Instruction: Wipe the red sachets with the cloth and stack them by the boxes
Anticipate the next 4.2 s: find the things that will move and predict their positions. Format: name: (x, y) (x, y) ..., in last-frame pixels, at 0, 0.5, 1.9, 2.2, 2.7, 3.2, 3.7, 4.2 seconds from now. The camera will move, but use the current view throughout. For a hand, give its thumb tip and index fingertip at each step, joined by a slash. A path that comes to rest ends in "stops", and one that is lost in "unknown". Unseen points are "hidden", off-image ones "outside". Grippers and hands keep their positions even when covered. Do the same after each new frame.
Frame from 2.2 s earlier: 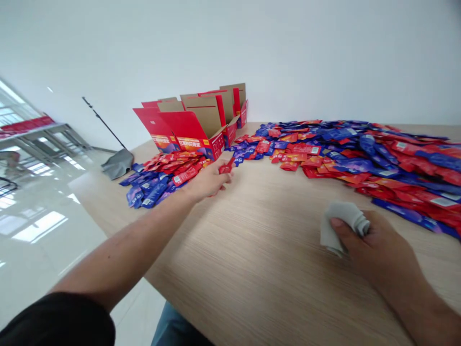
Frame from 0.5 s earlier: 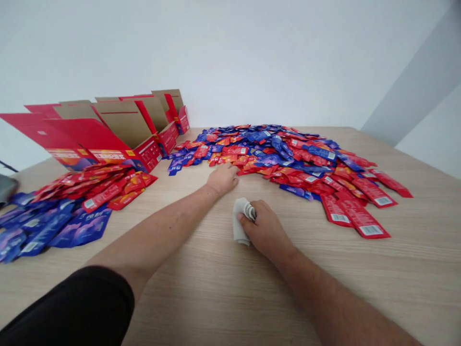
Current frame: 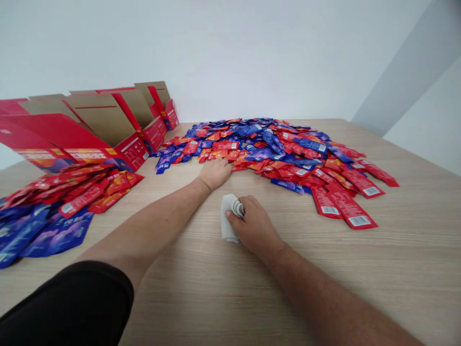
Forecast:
folded grey-white cloth: (230, 216) (248, 198) (218, 234) (217, 225) (202, 268) (213, 236) (207, 245) (223, 217)
red sachet: (233, 167) (215, 226) (211, 240) (209, 241) (206, 232) (209, 247) (206, 241) (212, 249)
left hand: (229, 170)/(227, 172) (201, 242)/(200, 241) (206, 209)/(226, 213) (201, 210)/(224, 214) (201, 209)/(220, 214) (206, 214)/(226, 218) (205, 212)/(224, 213) (210, 215)/(229, 220)
right hand: (229, 211)/(232, 213) (245, 195)/(248, 192) (213, 233)/(216, 229) (209, 233)/(211, 226) (202, 265)/(201, 260) (208, 236)/(212, 231) (206, 247)/(207, 241) (217, 218)/(223, 214)

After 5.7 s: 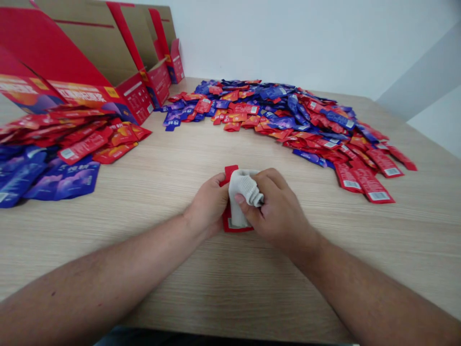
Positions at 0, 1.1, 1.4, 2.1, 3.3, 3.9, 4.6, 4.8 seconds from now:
red sachet: hidden (230, 206) (237, 207) (233, 203) (148, 138) (48, 98) hidden hidden
right hand: (241, 192)/(244, 185) (236, 199)/(237, 195) (242, 194)/(244, 190) (242, 201)/(242, 197) (247, 197)/(249, 198) (245, 201)/(244, 198) (244, 196)/(247, 199) (244, 192)/(249, 196)

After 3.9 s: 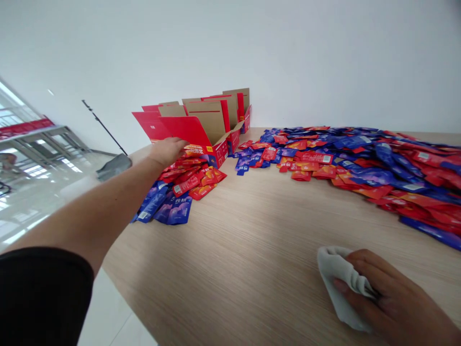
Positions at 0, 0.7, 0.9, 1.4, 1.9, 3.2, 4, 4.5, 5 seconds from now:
folded grey-white cloth: (341, 284) (339, 279) (338, 272) (334, 270) (357, 257) (367, 259) (323, 288) (335, 275) (332, 276)
red sachet: (301, 176) (301, 176) (301, 176) (308, 172) (304, 189) (330, 270) (319, 249) (316, 266) (312, 269)
left hand: (183, 152)/(188, 143) (216, 167)/(218, 161) (262, 186)/(263, 183) (310, 178)/(306, 174) (300, 203)/(293, 201) (347, 264)/(349, 252) (311, 224)/(349, 244) (312, 226)/(354, 249) (311, 229)/(354, 251)
right hand: (338, 280)/(335, 274) (338, 273)/(342, 278) (335, 265)/(343, 274) (332, 267)/(339, 271) (357, 253)/(367, 263) (368, 256)/(369, 257) (328, 287)/(323, 280) (334, 285)/(329, 278) (333, 284)/(330, 278)

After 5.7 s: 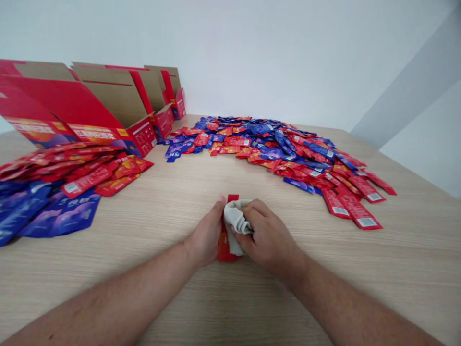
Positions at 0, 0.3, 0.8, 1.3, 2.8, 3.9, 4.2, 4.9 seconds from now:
folded grey-white cloth: (236, 225) (238, 227) (232, 242) (232, 251) (234, 241) (237, 234) (230, 251) (231, 247)
red sachet: (226, 232) (227, 231) (228, 216) (232, 217) (230, 218) (226, 232) (232, 218) (231, 217)
right hand: (236, 234)/(234, 230) (237, 240)/(233, 235) (236, 247)/(232, 244) (236, 253)/(230, 247) (238, 248)/(232, 242) (238, 241)/(233, 234) (233, 258)/(229, 253) (232, 255)/(230, 250)

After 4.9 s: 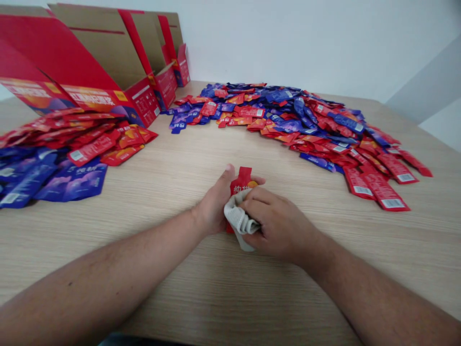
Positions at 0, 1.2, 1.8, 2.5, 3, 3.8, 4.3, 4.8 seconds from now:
folded grey-white cloth: (240, 219) (255, 188) (242, 232) (240, 210) (249, 198) (258, 204) (261, 197) (241, 212)
red sachet: (241, 189) (240, 209) (238, 195) (233, 204) (238, 206) (233, 201) (240, 205) (235, 188)
left hand: (232, 163)/(263, 183) (240, 165)/(265, 173) (230, 160)/(257, 180) (231, 165)/(257, 178) (236, 165)/(257, 175) (230, 172)/(246, 170) (250, 173)/(242, 178) (229, 168)/(252, 175)
right hand: (241, 227)/(238, 222) (251, 191)/(250, 187) (249, 241)/(246, 239) (238, 214)/(239, 209) (250, 202)/(247, 196) (257, 203)/(260, 200) (259, 198)/(263, 194) (241, 214)/(240, 210)

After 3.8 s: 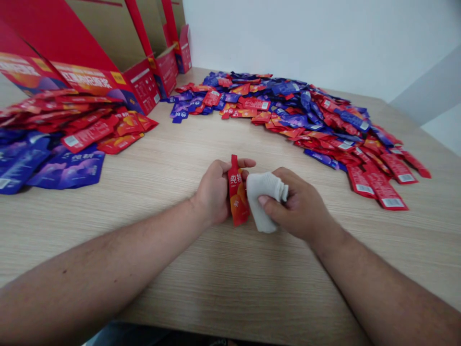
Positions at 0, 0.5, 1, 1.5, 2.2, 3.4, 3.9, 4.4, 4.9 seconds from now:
folded grey-white cloth: (264, 198) (268, 191) (246, 205) (246, 196) (243, 214) (274, 188) (269, 193) (270, 195) (262, 195)
red sachet: (238, 194) (245, 199) (239, 181) (238, 201) (241, 184) (189, 157) (9, 75) hidden hidden
left hand: (235, 165)/(252, 163) (257, 166)/(248, 171) (234, 161)/(257, 169) (236, 161)/(261, 172) (234, 162)/(256, 171) (200, 166)/(211, 148) outside/(28, 77) outside outside
right hand: (263, 197)/(266, 194) (266, 192)/(270, 188) (246, 208)/(245, 204) (246, 199)/(245, 195) (247, 224)/(245, 221) (271, 184)/(273, 182) (265, 191)/(266, 188) (264, 189)/(264, 194) (260, 190)/(263, 193)

